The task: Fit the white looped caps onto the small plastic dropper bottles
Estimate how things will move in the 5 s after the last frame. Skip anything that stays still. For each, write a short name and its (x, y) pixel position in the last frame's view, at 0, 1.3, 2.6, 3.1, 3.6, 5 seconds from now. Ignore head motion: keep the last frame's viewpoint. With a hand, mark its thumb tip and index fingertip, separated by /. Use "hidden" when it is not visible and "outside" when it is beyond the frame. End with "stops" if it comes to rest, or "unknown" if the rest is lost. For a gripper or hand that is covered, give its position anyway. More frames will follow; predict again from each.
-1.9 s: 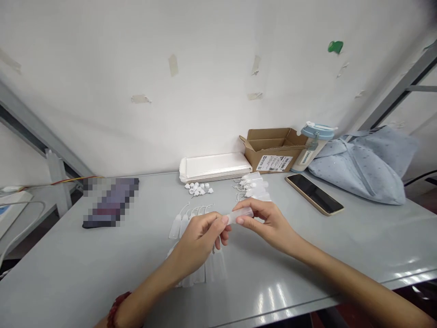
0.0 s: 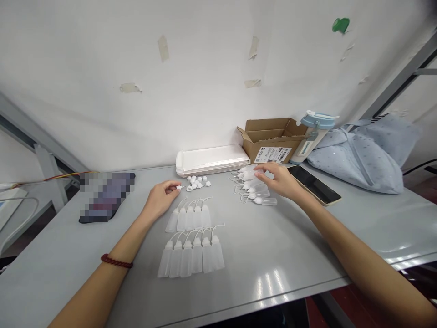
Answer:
translucent dropper bottle: (217, 254) (217, 254) (217, 254) (217, 254) (217, 254) (222, 225)
white looped cap: (179, 188) (179, 189) (195, 193) (196, 193) (197, 193) (220, 212)
left hand: (182, 189)/(181, 185) (181, 190)/(182, 187) (200, 195)/(195, 191) (200, 195)/(196, 190) (202, 196)/(198, 190) (218, 212)/(223, 207)
right hand: (256, 173)/(253, 172) (258, 198)/(256, 195) unknown

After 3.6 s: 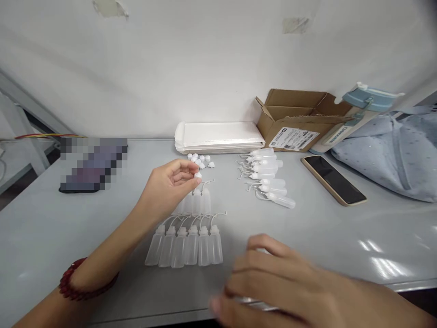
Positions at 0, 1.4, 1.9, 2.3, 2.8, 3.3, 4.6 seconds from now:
translucent dropper bottle: (216, 246) (224, 216) (222, 212) (223, 210) (224, 209) (228, 202) (229, 204)
white looped cap: (198, 175) (226, 203) (214, 198) stops
left hand: (203, 180)/(199, 172) (224, 204)/(231, 197) (217, 196)/(216, 195) (216, 196)/(215, 199) (218, 193)/(212, 206) (219, 196)/(215, 198) (220, 191)/(211, 219)
right hand: (240, 298)/(216, 297) (228, 231)/(224, 231) (230, 228)/(223, 228) (232, 227)/(223, 228) (236, 225)/(226, 227) (244, 212)/(230, 220) (244, 214)/(236, 222)

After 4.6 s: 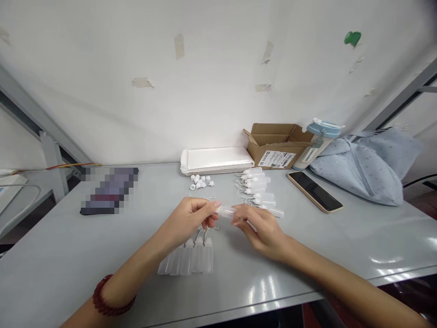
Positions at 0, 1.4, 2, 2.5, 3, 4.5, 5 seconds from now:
translucent dropper bottle: (229, 212) (232, 208) (234, 207) (236, 210) (236, 212) (278, 165) (271, 181)
white looped cap: (218, 210) (220, 208) (221, 206) (225, 211) (226, 213) (269, 164) (262, 180)
left hand: (221, 202)/(215, 225) (219, 204)/(214, 220) (218, 197)/(214, 216) (225, 213)/(228, 218) (229, 212)/(225, 231) (208, 197)/(212, 201) (187, 187)/(196, 187)
right hand: (240, 219)/(235, 226) (237, 213)/(233, 205) (238, 207)/(234, 206) (240, 202)/(241, 216) (241, 208)/(235, 211) (286, 165)/(281, 168) (272, 182)/(268, 180)

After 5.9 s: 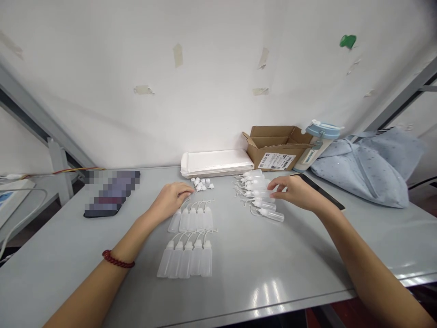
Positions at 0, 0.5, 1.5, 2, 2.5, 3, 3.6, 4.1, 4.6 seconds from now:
translucent dropper bottle: (208, 219) (208, 219) (225, 205) (224, 210) (229, 218) (232, 215) (234, 215) (234, 216) (237, 216)
white looped cap: (192, 191) (193, 184) (204, 200) (215, 203) (221, 214) (223, 211) (225, 212) (226, 214) (227, 216)
left hand: (190, 192)/(196, 194) (197, 186)/(195, 186) (209, 201)/(205, 202) (218, 204)/(219, 201) (224, 213)/(224, 218) (222, 207)/(225, 213) (224, 208)/(224, 223) (226, 209)/(225, 227) (229, 219)/(230, 225)
right hand: (270, 194)/(269, 194) (238, 211)/(233, 198) (224, 215)/(221, 212) (232, 222)/(231, 223) (242, 225)/(239, 227) (239, 214)/(238, 218) (240, 212)/(240, 217) (240, 211)/(241, 217) (240, 207)/(240, 212)

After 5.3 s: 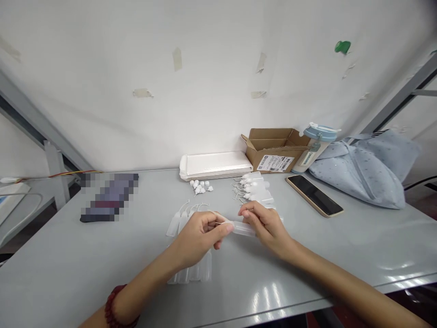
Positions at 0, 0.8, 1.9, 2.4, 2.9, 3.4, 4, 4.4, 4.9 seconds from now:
translucent dropper bottle: (242, 229) (240, 216) (265, 190) (269, 193) (266, 197) (265, 199) (262, 196) stops
white looped cap: (229, 226) (229, 218) hidden (260, 193) (255, 196) stops
translucent dropper bottle: (206, 267) (206, 267) (206, 267) (206, 267) (206, 267) (206, 267) (211, 258) (226, 242) (230, 223)
white looped cap: hidden hidden hidden (194, 194) (197, 195) (197, 195) (204, 197) (210, 208) (212, 211)
left hand: (233, 223)/(230, 236) (230, 218)/(226, 235) (198, 190)/(202, 188) (197, 195)/(200, 193) (200, 196)/(201, 194) (201, 196)/(201, 194) (206, 199)/(208, 196) (213, 210)/(212, 206) (217, 215)/(218, 209)
right hand: (245, 212)/(240, 217) (240, 214)/(235, 221) (259, 184)/(261, 199) (273, 189)/(268, 191) (267, 201)/(275, 199) (262, 194)/(277, 197) (217, 288)/(211, 271) (221, 257)/(219, 250) (230, 238)/(226, 234)

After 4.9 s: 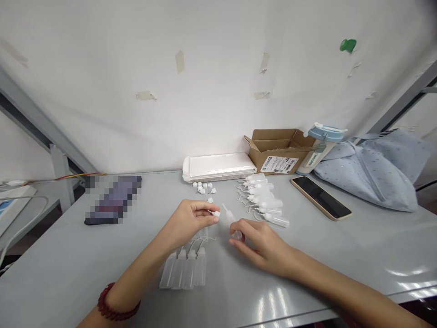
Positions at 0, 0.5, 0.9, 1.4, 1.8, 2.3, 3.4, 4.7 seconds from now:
translucent dropper bottle: (234, 227) (233, 232) (239, 226) (240, 228) (243, 225) (243, 226) (243, 221) (243, 210)
white looped cap: (216, 214) (223, 221) (226, 218) (228, 224) (230, 224) (230, 224) (230, 222) (232, 212)
left hand: (221, 218)/(221, 212) (226, 220)/(226, 221) (231, 221)/(228, 216) (233, 220)/(224, 238) (235, 226)/(232, 228) (234, 221)/(231, 237) (233, 219)/(228, 239) (226, 213)/(224, 226)
right hand: (234, 242)/(230, 238) (240, 242)/(242, 243) (244, 220)/(248, 225) (245, 221)/(248, 226) (245, 217)/(249, 222) (244, 216)/(249, 222) (243, 224)/(238, 220) (251, 207)/(246, 210)

